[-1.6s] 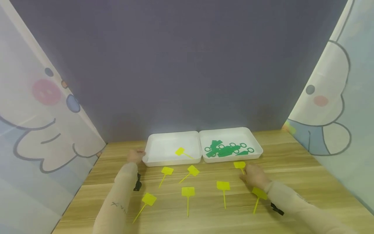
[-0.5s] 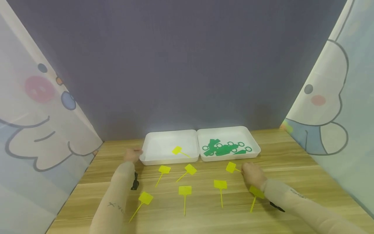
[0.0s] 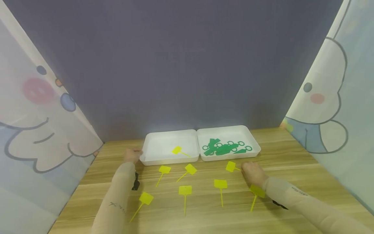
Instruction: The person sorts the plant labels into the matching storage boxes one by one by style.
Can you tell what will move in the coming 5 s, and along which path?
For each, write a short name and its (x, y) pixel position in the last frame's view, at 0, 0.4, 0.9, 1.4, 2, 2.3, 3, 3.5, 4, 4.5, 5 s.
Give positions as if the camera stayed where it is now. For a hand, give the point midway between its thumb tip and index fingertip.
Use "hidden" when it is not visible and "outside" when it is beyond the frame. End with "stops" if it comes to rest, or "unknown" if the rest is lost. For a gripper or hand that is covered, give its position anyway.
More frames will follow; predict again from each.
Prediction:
yellow T-shaped plant label: (232, 167) (233, 167) (232, 164) (228, 161) (215, 152) (205, 149) (186, 141) (182, 139) (183, 143) (183, 146) (183, 147)
right hand: (246, 177) (247, 177) (247, 175) (245, 168) (230, 160) (218, 156) (199, 147) (193, 145) (190, 146) (188, 149) (188, 150)

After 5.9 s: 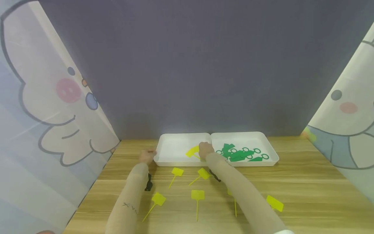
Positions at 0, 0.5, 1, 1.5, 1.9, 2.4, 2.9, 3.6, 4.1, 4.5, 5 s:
yellow T-shaped plant label: (275, 204) (275, 204) (275, 204) (275, 204) (275, 204) (275, 204) (275, 204) (272, 205) (274, 204) (270, 199) (263, 191)
right hand: (201, 153) (204, 154) (209, 153) (221, 164) (240, 184) (264, 209) (270, 226) (271, 228) (270, 228) (267, 221) (260, 211)

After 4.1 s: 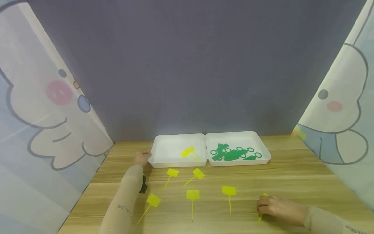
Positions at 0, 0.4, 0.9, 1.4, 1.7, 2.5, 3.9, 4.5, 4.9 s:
yellow T-shaped plant label: (266, 200) (263, 195) (256, 187) (246, 172) (239, 167) (214, 158) (193, 146) hidden hidden
right hand: (264, 224) (260, 217) (254, 208) (245, 192) (238, 184) (214, 169) (194, 152) (194, 160) (193, 163)

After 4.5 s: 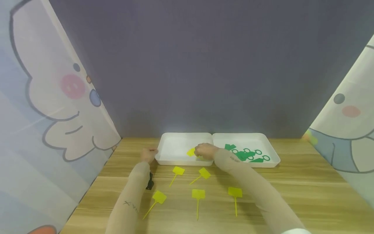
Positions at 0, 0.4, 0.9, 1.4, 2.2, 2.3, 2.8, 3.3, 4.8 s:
right hand: (200, 159) (199, 162) (200, 163) (201, 161) (207, 157) (208, 157) (219, 158) (230, 168) (239, 210)

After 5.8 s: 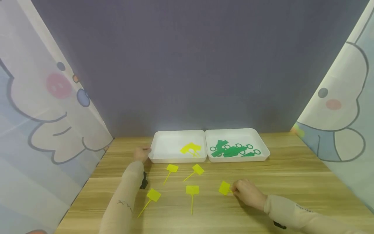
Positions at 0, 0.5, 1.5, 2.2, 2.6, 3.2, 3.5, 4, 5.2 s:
yellow T-shaped plant label: (226, 189) (225, 189) (211, 155) (189, 143) (179, 147) (178, 153) stops
right hand: (236, 200) (235, 198) (221, 163) (196, 149) (187, 150) (185, 154) (184, 157) (183, 158) (186, 157)

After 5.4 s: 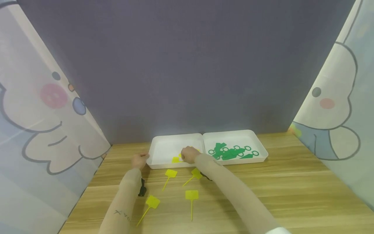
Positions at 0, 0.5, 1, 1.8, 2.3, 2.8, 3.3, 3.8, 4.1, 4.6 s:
yellow T-shaped plant label: (196, 174) (196, 174) (196, 174) (196, 174) (196, 174) (189, 179) (188, 180) (188, 183) (188, 181) (192, 160)
right hand: (184, 163) (182, 160) (182, 158) (186, 181) (187, 187) (187, 188) (185, 189) (186, 192) (186, 190) (187, 166)

